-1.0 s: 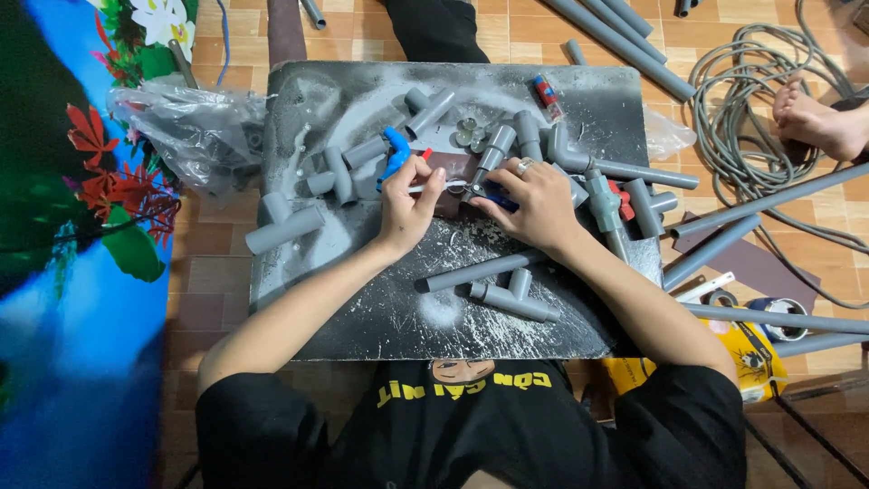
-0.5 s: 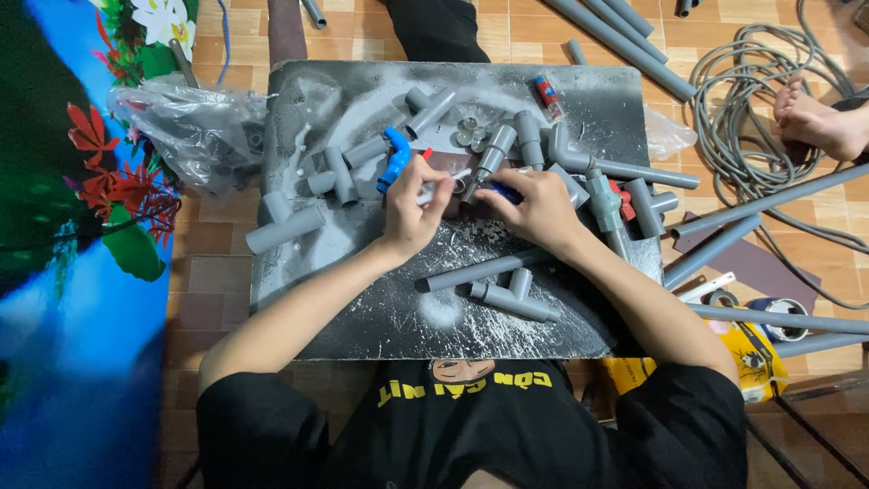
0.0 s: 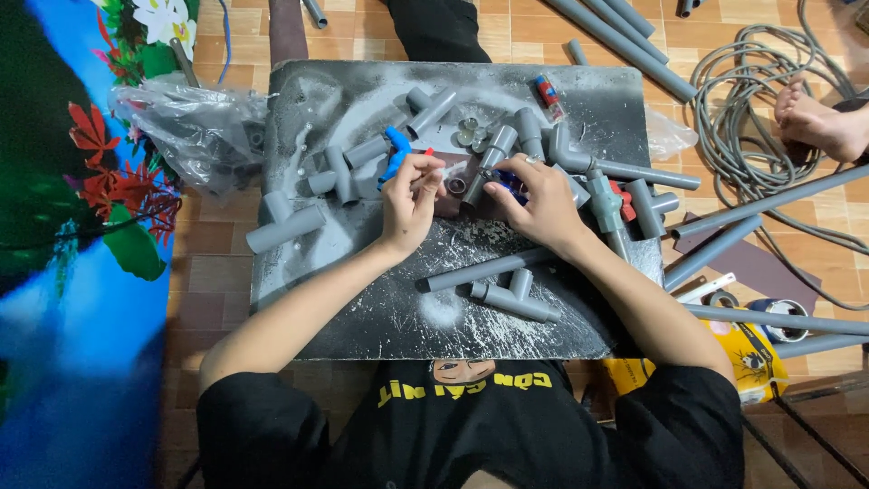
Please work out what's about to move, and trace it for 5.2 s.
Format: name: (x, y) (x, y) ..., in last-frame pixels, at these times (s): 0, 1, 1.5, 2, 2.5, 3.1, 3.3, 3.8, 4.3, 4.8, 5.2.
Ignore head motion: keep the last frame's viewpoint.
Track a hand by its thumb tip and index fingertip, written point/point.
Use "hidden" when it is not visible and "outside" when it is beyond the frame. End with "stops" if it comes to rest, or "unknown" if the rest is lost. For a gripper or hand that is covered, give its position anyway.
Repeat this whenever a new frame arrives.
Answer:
small translucent white glue bottle: (428, 181) (438, 183) (439, 185) (439, 185) (441, 186) (442, 187) (444, 189) (447, 188) (444, 186) (445, 187) (450, 195)
left hand: (438, 167)/(444, 168) (461, 178)/(450, 173) (462, 179)/(453, 175) (463, 179)/(454, 172) (465, 182)/(456, 175) (462, 182)/(457, 178) (460, 177)/(460, 178) (453, 179)/(458, 179) (458, 182)/(457, 176) (457, 181)/(458, 177) (456, 186)/(457, 183)
right hand: (488, 185)/(494, 171) (488, 186)/(485, 174) (488, 189)/(488, 183) (488, 183)/(490, 172) (489, 184)/(485, 175) (490, 186)/(489, 189) (491, 184)/(487, 208) (488, 190)/(480, 200) (487, 189)/(478, 185) (490, 189)/(485, 194) (485, 191)/(488, 211)

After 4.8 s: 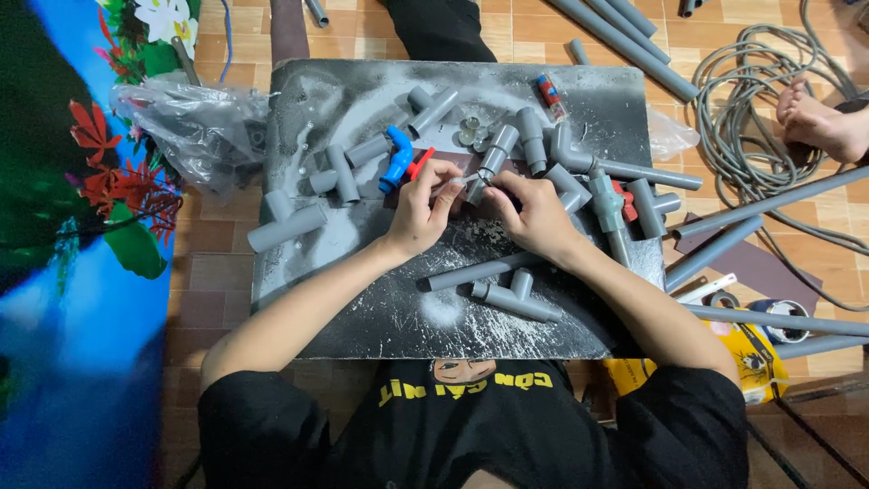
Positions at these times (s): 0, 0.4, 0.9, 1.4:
left hand: (459, 181)/(460, 176) (458, 185)/(459, 182) (467, 184)/(466, 175) (441, 169)/(457, 167)
right hand: (492, 188)/(487, 193) (487, 191)/(490, 211) (490, 186)/(487, 200) (493, 187)/(489, 198)

